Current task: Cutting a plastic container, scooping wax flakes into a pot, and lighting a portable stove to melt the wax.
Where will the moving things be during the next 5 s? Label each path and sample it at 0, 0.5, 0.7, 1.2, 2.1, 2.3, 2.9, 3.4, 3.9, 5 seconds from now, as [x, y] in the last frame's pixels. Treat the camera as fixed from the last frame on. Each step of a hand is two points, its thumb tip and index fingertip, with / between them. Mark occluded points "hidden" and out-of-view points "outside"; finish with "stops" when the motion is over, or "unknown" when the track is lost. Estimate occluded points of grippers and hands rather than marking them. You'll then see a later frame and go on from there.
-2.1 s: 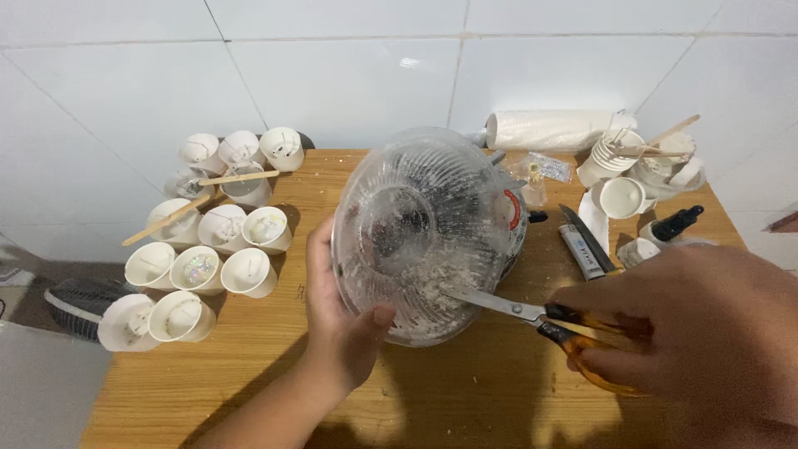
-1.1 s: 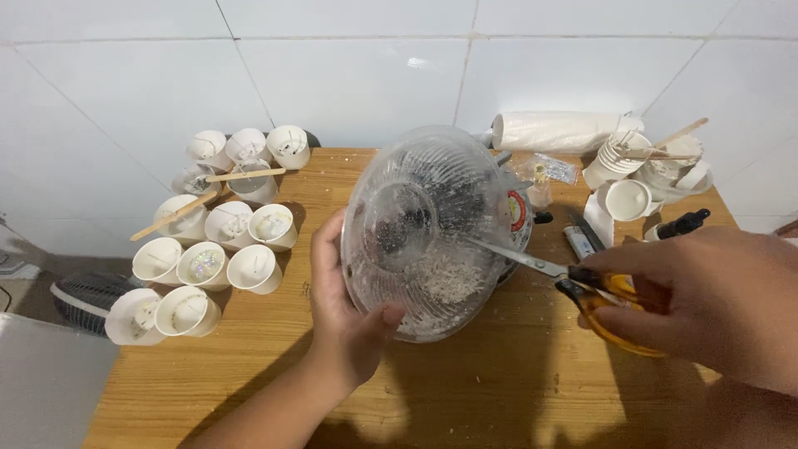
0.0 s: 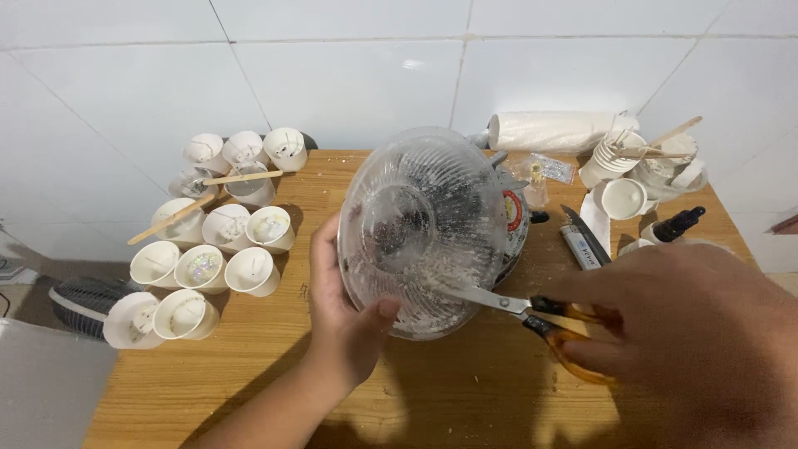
orange-handled scissors: [525, 309] [536, 313] [546, 307] [543, 307] [542, 308] [528, 304] [531, 305] [536, 291] [540, 306] [543, 312]
left hand: [396, 291]/[354, 209] [385, 298]/[354, 209] [384, 294]/[355, 209] [387, 290]/[354, 209] [382, 323]/[348, 213] [396, 321]/[351, 214] [384, 303]/[345, 210] [382, 301]/[347, 208] [383, 304]/[346, 209] [374, 297]/[344, 208]
right hand: [564, 342]/[549, 310] [588, 341]/[592, 335] [588, 327]/[599, 323] [591, 328]/[617, 327] [581, 349]/[558, 299] [568, 326]/[587, 314] [570, 331]/[591, 316] [576, 318]/[550, 280] [577, 343]/[569, 310] [586, 350]/[548, 289]

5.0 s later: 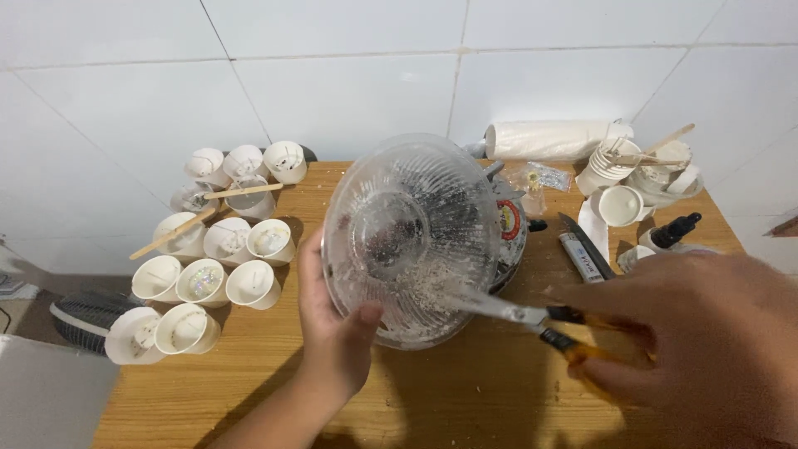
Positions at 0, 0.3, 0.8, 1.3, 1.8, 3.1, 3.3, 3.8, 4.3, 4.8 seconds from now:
orange-handled scissors: [541, 319] [525, 322] [523, 316] [520, 320] [513, 316] [541, 301] [532, 318] [518, 329] [512, 324] [518, 317]
right hand: [584, 358]/[545, 297] [563, 342]/[580, 333] [555, 338]/[595, 331] [554, 341]/[573, 331] [555, 341]/[570, 334] [565, 334]/[577, 318] [569, 344]/[567, 330] [559, 358]/[548, 339] [542, 355]/[535, 325] [557, 337]/[589, 340]

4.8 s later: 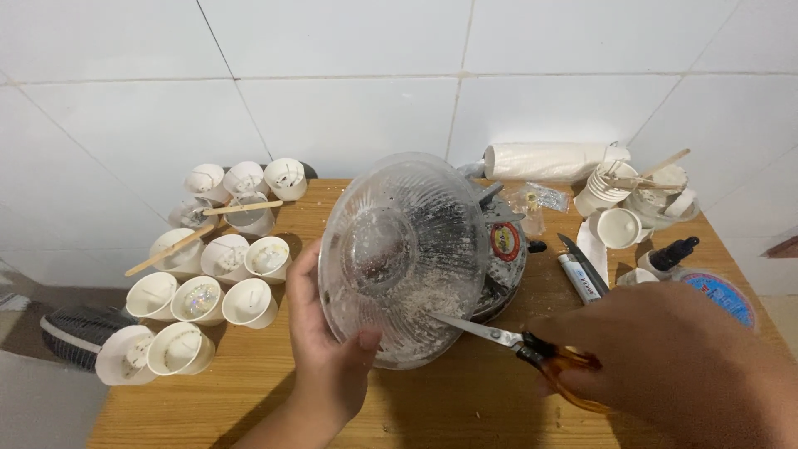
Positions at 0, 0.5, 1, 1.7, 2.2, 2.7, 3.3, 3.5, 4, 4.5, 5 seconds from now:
clear ribbed plastic bowl: [404, 259] [409, 265] [413, 266] [400, 260] [400, 261] [399, 260] [369, 235] [352, 229] [349, 229] [346, 223] [358, 228]
orange-handled scissors: [517, 342] [518, 337] [519, 332] [508, 321] [545, 320] [545, 309] [557, 308] [566, 299] [519, 302] [537, 320] [521, 315]
left hand: [369, 331]/[331, 238] [376, 338]/[334, 242] [384, 341]/[338, 244] [355, 329]/[333, 236] [340, 324]/[333, 237] [348, 315]/[334, 235] [322, 290]/[295, 224] [304, 290]/[273, 226] [297, 306]/[275, 222] [296, 285]/[280, 229] [312, 286]/[290, 223]
right hand: [557, 363]/[590, 367] [551, 367]/[578, 358] [563, 369]/[556, 317] [541, 349]/[552, 331] [556, 370]/[539, 290] [566, 346]/[561, 278] [547, 360]/[526, 283] [550, 334]/[517, 265] [567, 312]/[503, 332] [594, 304]/[604, 351] [560, 319]/[500, 360]

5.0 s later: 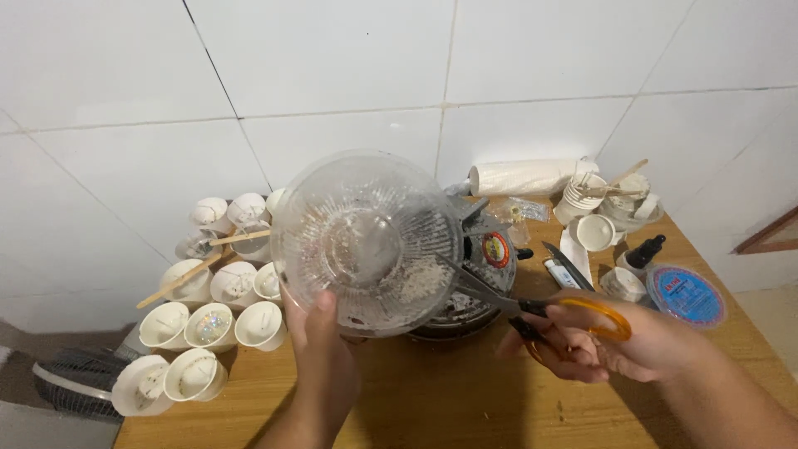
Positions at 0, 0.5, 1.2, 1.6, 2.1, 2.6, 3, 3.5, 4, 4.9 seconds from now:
clear ribbed plastic bowl: [365, 243] [330, 223] [358, 166] [363, 149] [364, 142] [366, 144] [378, 142] [408, 156] [407, 159] [413, 162]
orange-handled scissors: [517, 309] [570, 404] [537, 379] stops
small metal spoon: hidden [463, 237] [463, 237] [466, 235] [455, 224] [466, 213] [476, 186] [449, 216] [440, 226] [465, 186]
left hand: [329, 297]/[301, 244] [299, 273]/[263, 229] [302, 163]/[303, 166] [318, 135]/[300, 142] [332, 130]/[322, 146] [353, 148]/[329, 166] [347, 153]/[342, 158] [356, 149]/[355, 131] [359, 151]/[357, 132] [367, 171]/[352, 144]
right hand: [551, 311]/[502, 356] [598, 428]/[581, 427] [548, 266]/[537, 223] [492, 222]/[484, 216] [462, 213]/[453, 205] [485, 191]/[469, 187] [525, 177]/[500, 175] [468, 235]/[454, 233] [461, 243]/[445, 241] [502, 188]/[478, 183]

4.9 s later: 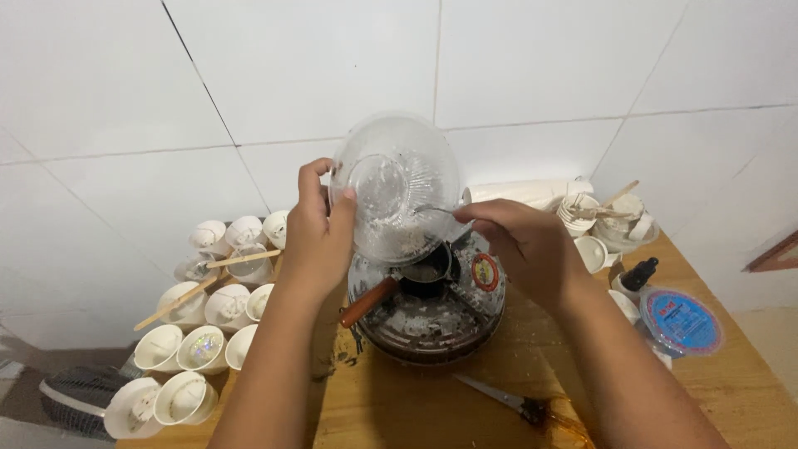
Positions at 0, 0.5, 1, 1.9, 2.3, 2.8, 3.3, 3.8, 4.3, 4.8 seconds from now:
clear ribbed plastic bowl: [394, 187] [398, 186] [390, 192] [392, 195] [355, 176] [333, 164] [340, 165] [350, 160] [395, 183] [406, 186]
small metal spoon: [445, 211] [453, 206] [455, 220] [441, 229] [452, 216] [453, 234] [437, 237] [451, 232] [428, 208] [418, 221]
left hand: [349, 197]/[336, 171] [352, 201]/[338, 169] [347, 190]/[330, 181] [356, 189]/[335, 188] [322, 179]/[294, 176] [292, 170]/[264, 169] [299, 170]/[272, 170] [306, 178]/[279, 148] [340, 207]/[338, 154] [343, 208]/[350, 147]
right hand: [481, 212]/[459, 207] [480, 201]/[466, 201] [489, 198]/[471, 211] [478, 209]/[462, 215] [499, 190]/[481, 204] [477, 212]/[467, 223] [455, 219]/[446, 222] [476, 212]/[470, 225] [469, 215]/[451, 205] [453, 239]/[432, 226]

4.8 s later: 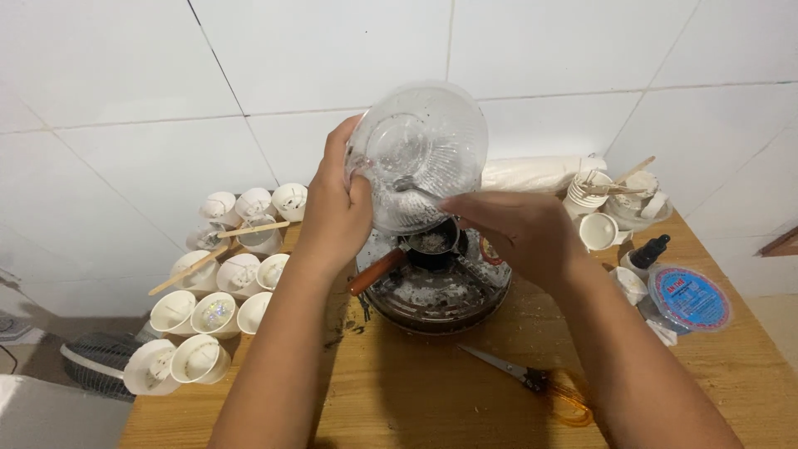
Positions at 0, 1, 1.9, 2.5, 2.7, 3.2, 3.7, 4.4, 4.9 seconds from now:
clear ribbed plastic bowl: [416, 157] [428, 162] [433, 169] [438, 171] [440, 170] [441, 169] [443, 170] [446, 174] [448, 175]
small metal spoon: [428, 193] [454, 183] [453, 222] [458, 219] [462, 202] [456, 219] [455, 195] [453, 220] [453, 213]
left hand: [353, 178]/[361, 116] [359, 180]/[375, 114] [362, 182]/[381, 121] [367, 182]/[387, 122] [368, 183]/[386, 121] [366, 180]/[387, 121] [368, 184]/[389, 122] [375, 182]/[402, 126] [374, 182]/[402, 127]
right hand: [462, 212]/[442, 198] [478, 200]/[479, 198] [476, 226]/[490, 229] [479, 221]/[498, 240] [489, 223]/[508, 228] [479, 238]/[492, 249] [479, 209]/[498, 226] [479, 228]/[491, 235] [473, 223]/[486, 229]

